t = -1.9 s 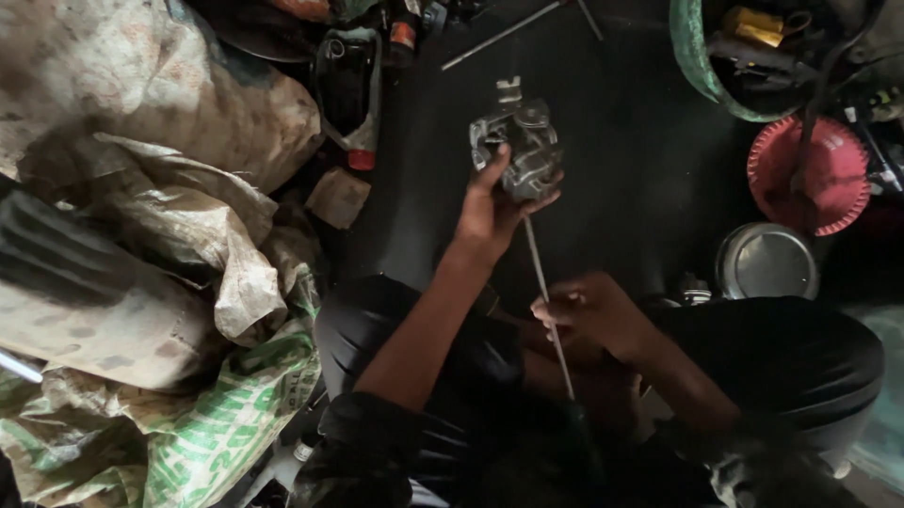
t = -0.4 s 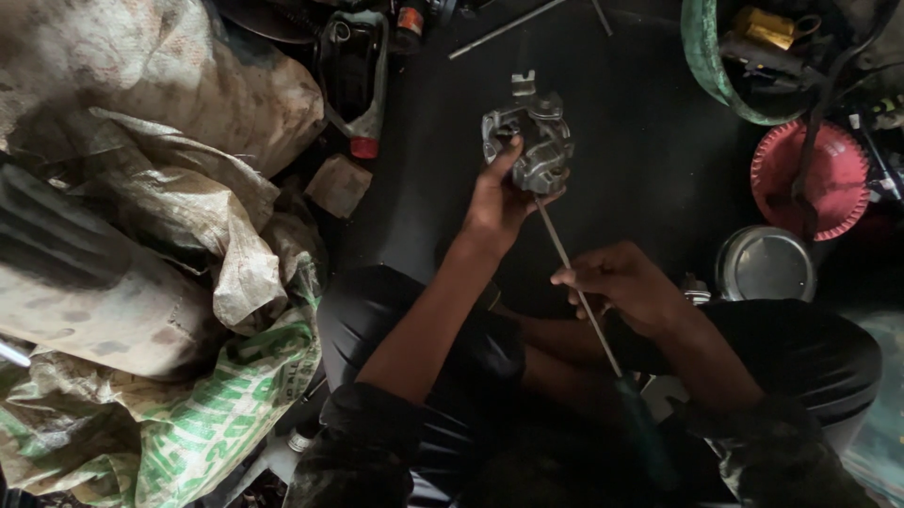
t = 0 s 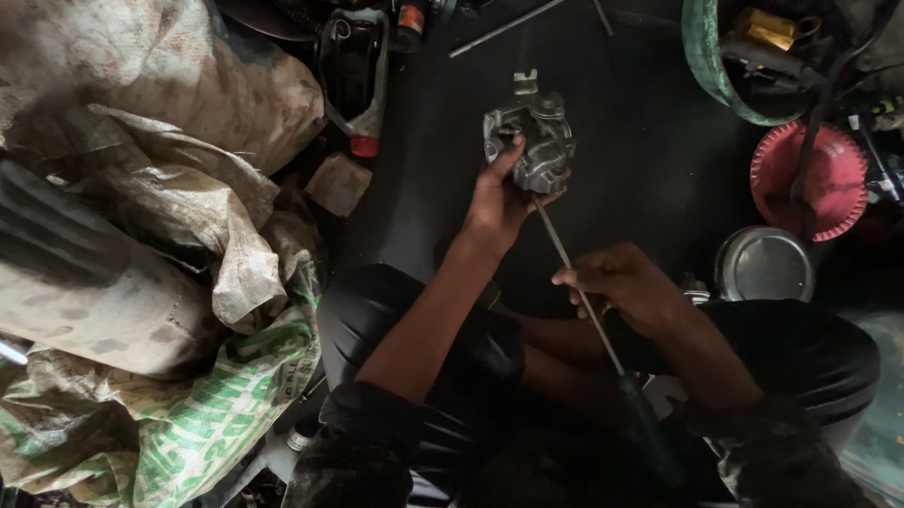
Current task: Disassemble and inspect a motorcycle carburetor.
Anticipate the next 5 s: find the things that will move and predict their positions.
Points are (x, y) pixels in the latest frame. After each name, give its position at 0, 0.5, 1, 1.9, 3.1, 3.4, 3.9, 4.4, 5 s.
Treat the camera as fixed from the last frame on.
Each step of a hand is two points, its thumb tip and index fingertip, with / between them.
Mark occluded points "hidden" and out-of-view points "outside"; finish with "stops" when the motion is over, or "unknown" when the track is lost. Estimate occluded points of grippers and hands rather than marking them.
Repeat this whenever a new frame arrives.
metal carburetor body: (528, 135) (532, 137) (538, 141) (533, 143) (610, 192) (610, 214) (564, 203) stops
long green-handled screwdriver: (600, 336) (621, 323) (596, 339) (556, 330) (531, 343) stops
metal carburetor float bowl: (542, 167) (545, 169) (554, 176) (551, 170) hidden hidden (594, 233) (599, 227) (598, 199)
left hand: (519, 136)/(532, 136) (522, 142)/(540, 137) (532, 150)/(532, 140) (522, 140)/(544, 140) (578, 204)/(573, 223) (550, 182)/(568, 158) (557, 189)/(535, 150) (560, 192)/(534, 158) (534, 180)/(520, 158)
right hand: (569, 273)/(558, 284) (588, 267)/(581, 280) (577, 279)/(561, 282) (547, 335)/(542, 342) (629, 212)/(654, 171) (634, 239)/(632, 177) (594, 218)/(590, 200) (606, 216)/(612, 200) (620, 247)/(621, 239)

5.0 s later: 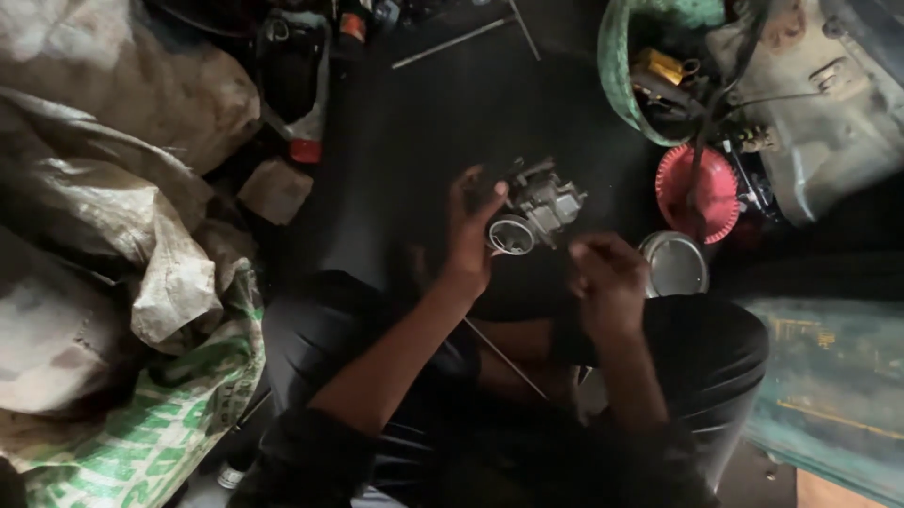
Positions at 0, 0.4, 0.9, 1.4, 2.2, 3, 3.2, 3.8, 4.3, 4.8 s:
right hand: (577, 252)/(577, 246) (561, 234)/(566, 232) (553, 231)/(557, 231) stops

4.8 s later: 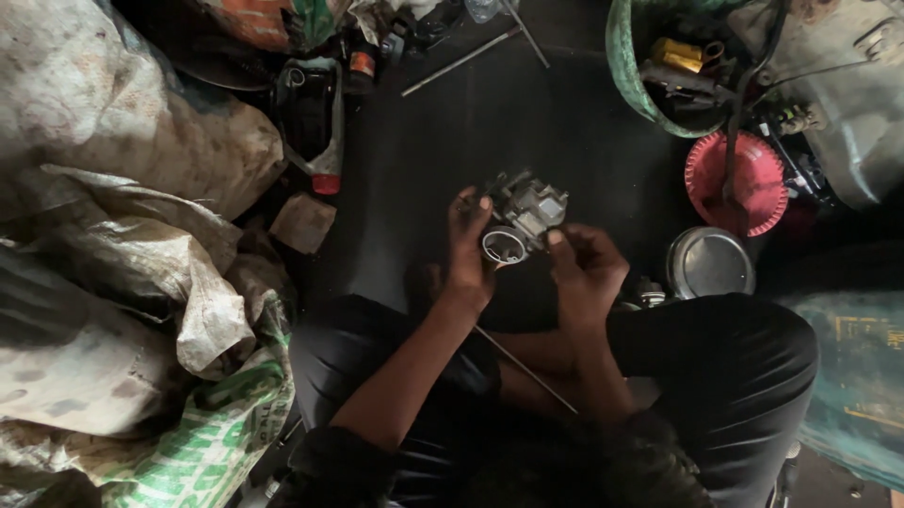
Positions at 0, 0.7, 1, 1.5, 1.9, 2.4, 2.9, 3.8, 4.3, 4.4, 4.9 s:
metal carburetor body: (518, 216) (517, 217) (514, 219) (512, 221) (510, 225) (517, 230) (535, 248) (539, 266) (535, 263) stops
metal carburetor float bowl: (544, 213) (543, 213) (539, 215) (536, 215) (531, 219) (512, 248) (531, 273) (538, 279) (535, 275) stops
left hand: (482, 203)/(475, 187) (482, 202)/(472, 189) (480, 204)/(471, 191) (479, 204)/(474, 190) (472, 204)/(489, 184) (473, 219)/(509, 214) (523, 259)/(528, 210) (529, 241)/(548, 235) (526, 238)/(545, 238) stops
right hand: (556, 234)/(558, 235) (551, 235)/(557, 234) (549, 235)/(555, 233) (555, 234)/(555, 235) (586, 223)/(562, 234) (562, 243)/(563, 233) (580, 252)/(584, 234) (567, 265)/(562, 251) (568, 260)/(558, 249) stops

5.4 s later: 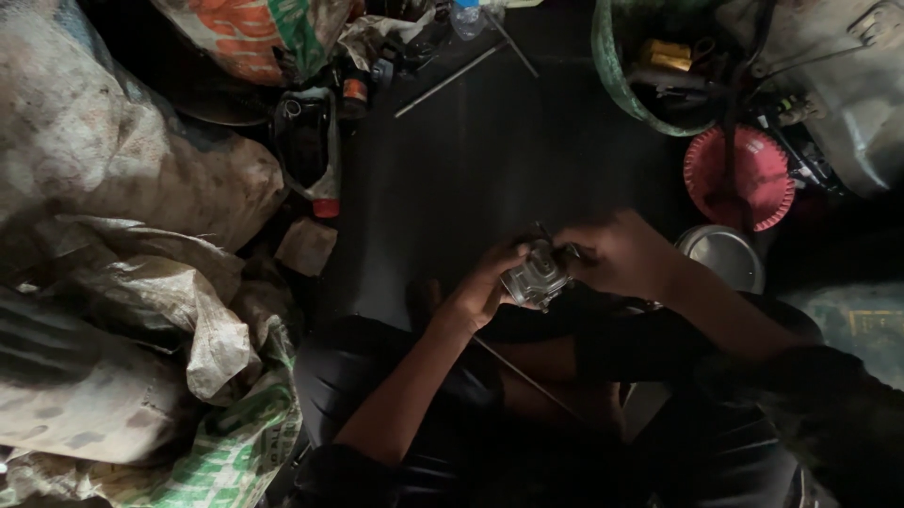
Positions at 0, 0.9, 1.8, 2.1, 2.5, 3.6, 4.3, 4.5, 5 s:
metal carburetor body: (535, 268) (537, 268) (536, 268) (535, 267) (535, 265) (536, 265) (530, 262) (528, 261) (517, 246)
metal carburetor float bowl: (534, 279) (536, 280) (535, 279) (534, 279) (533, 277) (533, 277) (528, 274) (527, 273) (514, 257)
left hand: (522, 246)/(544, 242) (524, 248)/(543, 240) (523, 246)/(541, 243) (520, 248)/(536, 237) (520, 245)/(535, 236) (522, 245)/(539, 236) (520, 243)/(532, 234) (516, 240)/(534, 239) (501, 231)/(515, 231)
right hand: (563, 266)/(555, 249) (563, 264)/(555, 253) (562, 263)/(555, 247) (562, 260)/(551, 249) (559, 260)/(552, 249) (560, 258)/(555, 245) (560, 258)/(555, 248) (561, 258)/(552, 247) (548, 245)/(538, 233)

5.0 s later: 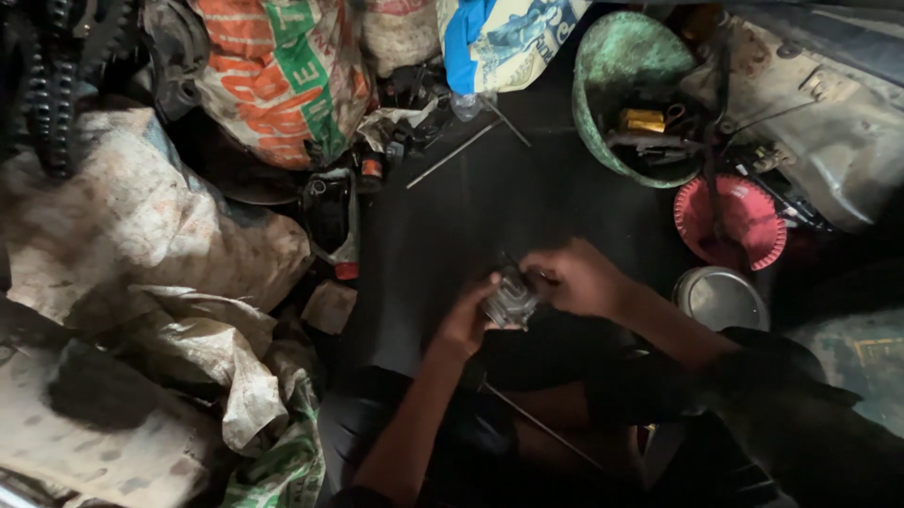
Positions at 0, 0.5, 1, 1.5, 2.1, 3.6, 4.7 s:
metal carburetor body: (510, 294) (495, 283) (495, 284) (494, 285) (496, 287) (501, 287) (459, 272)
metal carburetor float bowl: (508, 303) (496, 294) (496, 294) (496, 295) (498, 295) (504, 288) (460, 263)
left hand: (493, 280)/(509, 280) (480, 268)/(494, 257) (479, 272)/(491, 263) (475, 269)/(489, 257) (480, 273)/(489, 259) (482, 272)/(499, 270) (434, 257)/(454, 251)
right hand: (532, 288)/(522, 278) (518, 274)/(505, 265) (514, 273)/(503, 267) (514, 273)/(499, 262) (512, 273)/(502, 265) (561, 239)/(558, 240) (500, 269)/(500, 227)

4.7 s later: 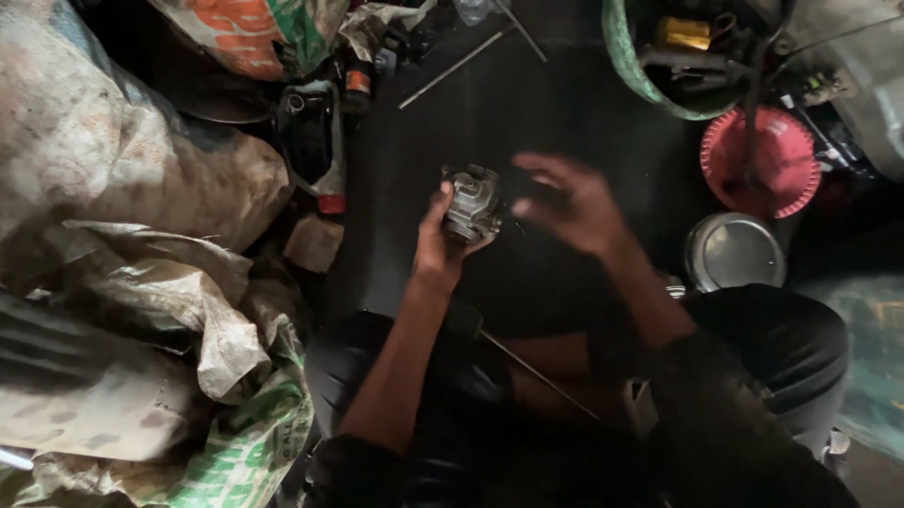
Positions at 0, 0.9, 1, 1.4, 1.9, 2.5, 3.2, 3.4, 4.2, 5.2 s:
metal carburetor body: (470, 206) (489, 200) (492, 198) (497, 204) (495, 200) (501, 199) (497, 196) (500, 189) stops
metal carburetor float bowl: (472, 196) (500, 189) (532, 164) (585, 212) (585, 204) (647, 173) (578, 184) (567, 214) (548, 181) hidden
left hand: (443, 188)/(465, 181) (518, 242)/(474, 171) (518, 241)/(470, 172) (515, 253)/(469, 162) (512, 248)/(467, 157) (518, 244)/(478, 159) (516, 235)/(469, 158) (518, 232)/(470, 151) (517, 225)/(473, 150) (520, 225)/(485, 157)
right hand: (519, 206)/(522, 155) (510, 190)/(518, 171) (548, 176)/(546, 168) (619, 203)/(587, 192) (614, 179)/(573, 188) (656, 209)/(630, 120) (593, 208)/(580, 179) (577, 229)/(566, 213) (589, 186)/(586, 174) (520, 225)/(485, 196)

